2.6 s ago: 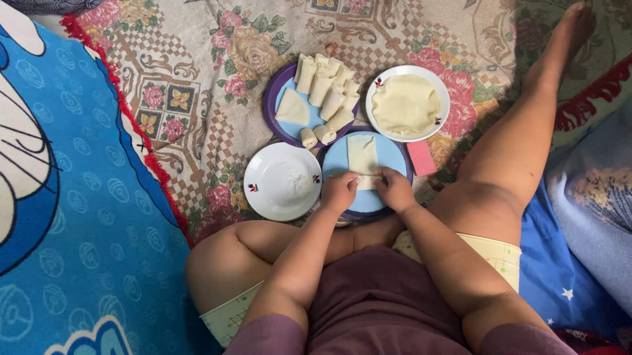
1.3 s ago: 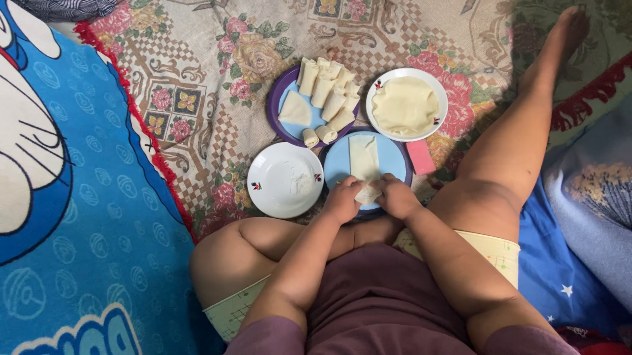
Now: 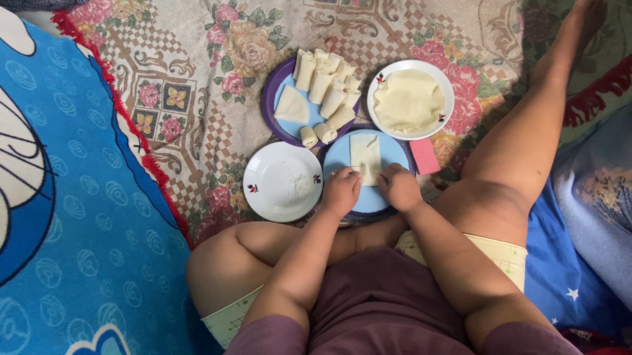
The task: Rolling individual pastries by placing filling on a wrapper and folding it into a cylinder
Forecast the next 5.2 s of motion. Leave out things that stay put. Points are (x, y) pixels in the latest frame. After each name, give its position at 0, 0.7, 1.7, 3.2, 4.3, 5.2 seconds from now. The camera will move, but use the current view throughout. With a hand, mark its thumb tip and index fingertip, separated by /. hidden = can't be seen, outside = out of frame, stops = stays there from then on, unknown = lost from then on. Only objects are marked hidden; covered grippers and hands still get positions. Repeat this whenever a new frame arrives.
pale pastry wrapper with filling: (366, 164) (363, 163) (365, 178) (363, 171) (360, 162) (360, 158)
left hand: (361, 178)/(359, 175) (354, 191)/(357, 185) (357, 188)/(356, 184) (366, 213)/(367, 185) (362, 190)/(361, 167) (350, 165)/(341, 150)
right hand: (377, 177)/(380, 177) (371, 190)/(367, 182) (372, 192)/(372, 184) (379, 203)/(373, 180) (366, 176)/(368, 161) (369, 169)/(368, 156)

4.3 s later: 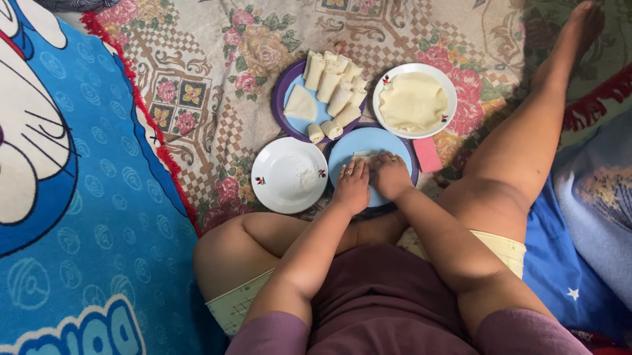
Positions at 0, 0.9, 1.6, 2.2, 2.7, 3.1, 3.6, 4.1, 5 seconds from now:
pale pastry wrapper with filling: (366, 160) (366, 157) (374, 173) (375, 167) (374, 170) (369, 162) (367, 174) (371, 162) (370, 170)
left hand: (368, 186)/(367, 164) (356, 163)/(348, 148) (368, 164)/(369, 165) (375, 159)/(361, 161) (368, 169)/(357, 159) (355, 166)/(353, 160) (351, 181)/(346, 171) (359, 170)/(353, 159) (360, 178)/(350, 174)
right hand: (371, 174)/(374, 159) (374, 168)/(374, 155) (375, 177)/(377, 167) (371, 179)/(375, 172) (384, 169)/(381, 161) (384, 167)/(383, 156) (391, 179)/(386, 176) (381, 167)/(382, 161) (387, 178)/(390, 180)

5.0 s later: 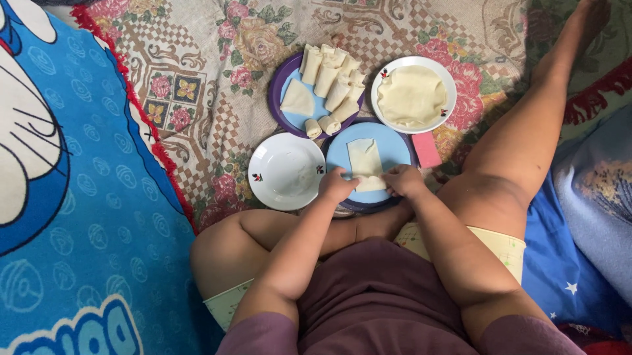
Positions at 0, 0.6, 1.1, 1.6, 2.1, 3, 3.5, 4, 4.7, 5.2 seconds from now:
right hand: (384, 175)/(387, 177) (380, 173)/(384, 169) (378, 183)/(378, 177) (382, 171)/(379, 172) (380, 170)/(384, 169) (373, 181)/(378, 168) (375, 177)/(380, 175) (377, 174)/(382, 172) (379, 171)/(377, 168) (377, 183)/(375, 171)

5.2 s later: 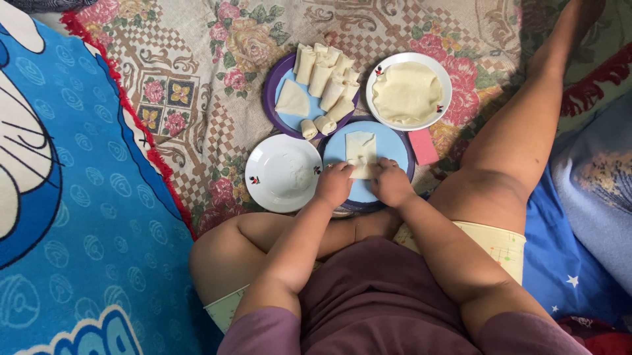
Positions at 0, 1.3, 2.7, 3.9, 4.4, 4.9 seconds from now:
left hand: (352, 177)/(352, 166) (363, 194)/(361, 162) (353, 161)/(342, 150) (350, 149)/(337, 149) (354, 143)/(337, 145) (355, 144)/(337, 145)
right hand: (374, 180)/(373, 168) (372, 187)/(368, 162) (370, 161)/(371, 149) (370, 153)/(373, 146) (366, 148)/(375, 146) (368, 146)/(376, 146)

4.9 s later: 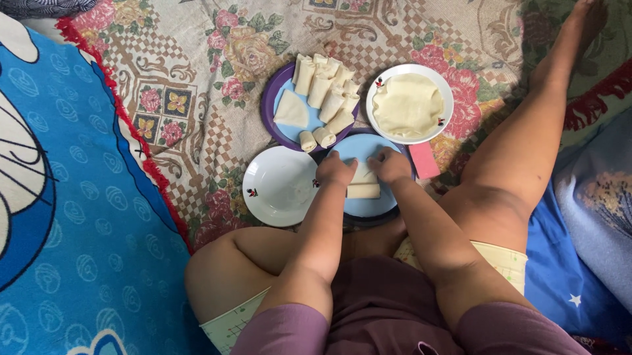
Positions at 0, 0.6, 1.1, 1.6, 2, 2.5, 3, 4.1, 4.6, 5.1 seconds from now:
left hand: (356, 159)/(338, 159) (359, 159)/(337, 158) (352, 172)/(338, 167) (343, 175)/(346, 169) (355, 187)/(354, 176) (359, 180)/(354, 169) (363, 176)/(355, 165) (361, 216)/(348, 185) (361, 210)/(348, 181) (358, 203)/(359, 174)
right hand: (369, 161)/(378, 161) (369, 163)/(378, 162) (368, 170)/(377, 162) (380, 170)/(377, 166) (366, 189)/(369, 180) (360, 181)/(364, 175) (362, 182)/(365, 172) (363, 214)/(368, 181) (363, 205)/(368, 178) (363, 205)/(367, 174)

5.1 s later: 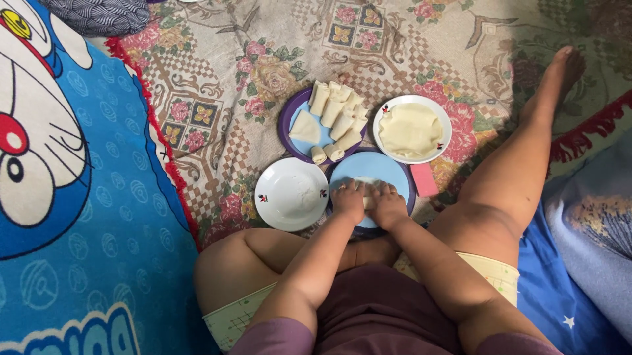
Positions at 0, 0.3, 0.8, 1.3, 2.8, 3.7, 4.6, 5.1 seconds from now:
left hand: (361, 210)/(364, 183) (357, 209)/(362, 182) (355, 208)/(361, 182) (357, 214)/(351, 187) (362, 217)/(359, 173) (363, 212)/(361, 191) (361, 208)/(360, 188) (357, 211)/(357, 195)
right hand: (365, 214)/(371, 186) (364, 213)/(369, 187) (364, 214)/(370, 187) (368, 222)/(377, 188) (366, 219)/(369, 176) (367, 214)/(373, 198) (359, 208)/(367, 192) (365, 211)/(370, 204)

